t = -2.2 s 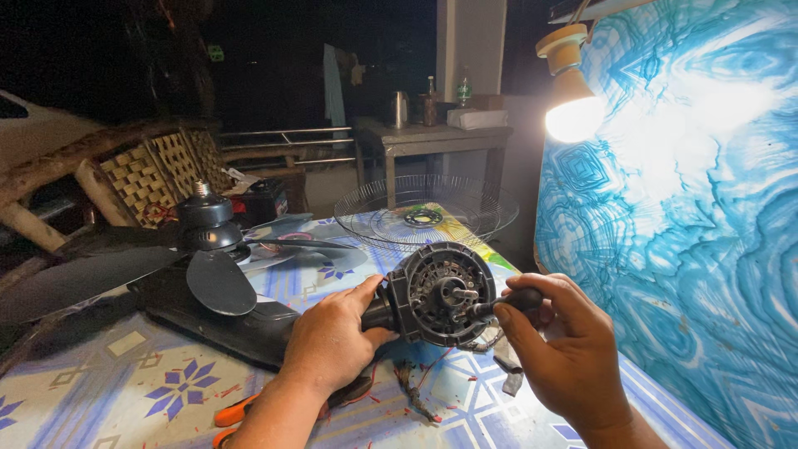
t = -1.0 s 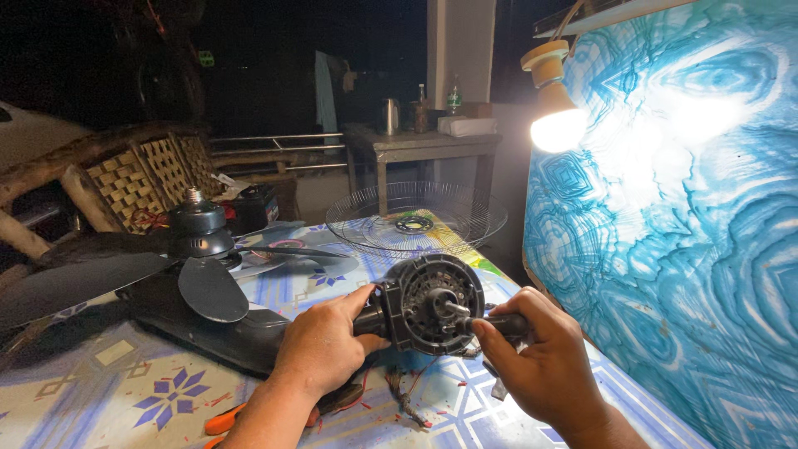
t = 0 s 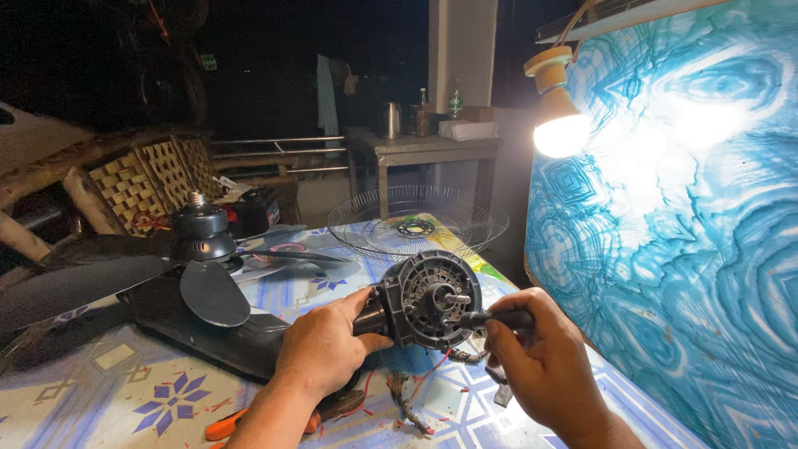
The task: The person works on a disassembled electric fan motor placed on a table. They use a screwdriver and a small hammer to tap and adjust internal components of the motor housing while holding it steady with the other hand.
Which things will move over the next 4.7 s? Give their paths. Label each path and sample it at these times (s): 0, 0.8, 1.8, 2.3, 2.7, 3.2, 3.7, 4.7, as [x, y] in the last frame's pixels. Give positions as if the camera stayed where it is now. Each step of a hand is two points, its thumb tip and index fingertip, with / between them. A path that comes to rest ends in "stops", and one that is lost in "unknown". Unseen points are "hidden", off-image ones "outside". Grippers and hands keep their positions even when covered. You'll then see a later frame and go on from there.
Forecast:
black-handled screwdriver: [494, 319] [499, 332] [505, 320] [499, 317] [497, 317] [503, 324] [501, 321] [470, 363]
left hand: [389, 346]/[383, 294] [393, 343]/[383, 292] [390, 345]/[380, 302] [388, 346]/[380, 301] [389, 343]/[373, 305] [387, 342]/[375, 312] [384, 354]/[381, 318] [384, 334]/[370, 296]
right hand: [493, 329]/[496, 314] [483, 324]/[493, 312] [486, 317]/[504, 320] [504, 326]/[513, 303] [495, 327]/[508, 316] [492, 316]/[512, 325] [529, 284]/[512, 297] [484, 322]/[480, 326]

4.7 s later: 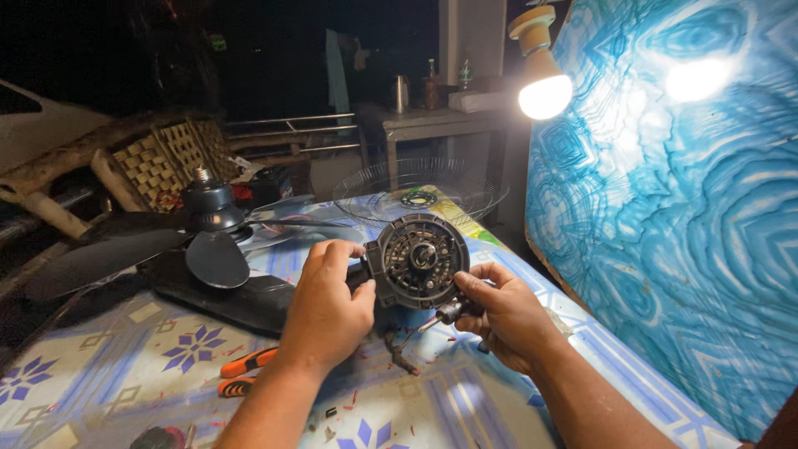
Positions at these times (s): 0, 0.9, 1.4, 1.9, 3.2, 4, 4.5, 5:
black round fan motor housing: [419, 259] [422, 262] [425, 274] [428, 280] [419, 265] stops
black-handled screwdriver: [451, 311] [444, 305] [411, 352] [404, 369] [384, 297] [378, 303] [371, 290] [394, 302]
left hand: [370, 283]/[357, 250] [413, 299]/[421, 309] [394, 290]/[404, 304] [424, 334]/[432, 345] [387, 306]/[383, 287] [379, 315]/[380, 295] [383, 296]/[375, 282] [408, 306]/[398, 285]
right hand: [463, 274]/[461, 278] [464, 279]/[462, 280] [456, 292]/[458, 274] [484, 257]/[445, 278] [468, 262]/[446, 251] [429, 323]/[461, 233] [427, 321]/[468, 227] [429, 322]/[467, 228]

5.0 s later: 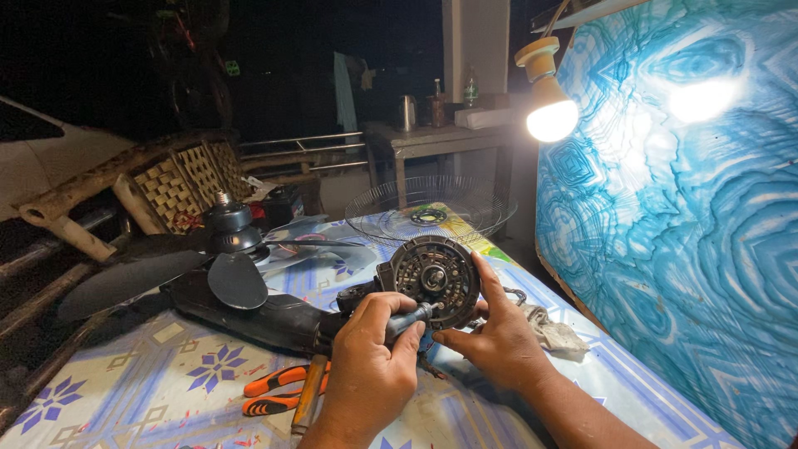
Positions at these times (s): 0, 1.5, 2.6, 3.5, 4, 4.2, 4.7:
black-handled screwdriver: [407, 321] [424, 322] [411, 326] [410, 315] [523, 277] [535, 268] [529, 271]
left hand: [420, 325]/[410, 305] [437, 327]/[432, 301] [420, 306]/[424, 322] [422, 308]/[430, 326] [409, 301]/[430, 325] [410, 301]/[430, 329] [416, 308]/[431, 320]
right hand: [440, 339]/[475, 247] [442, 334]/[473, 249] [437, 342]/[471, 252] [420, 351]/[430, 322] [514, 283]/[530, 270] [528, 269]/[544, 266] [518, 271]/[532, 258]

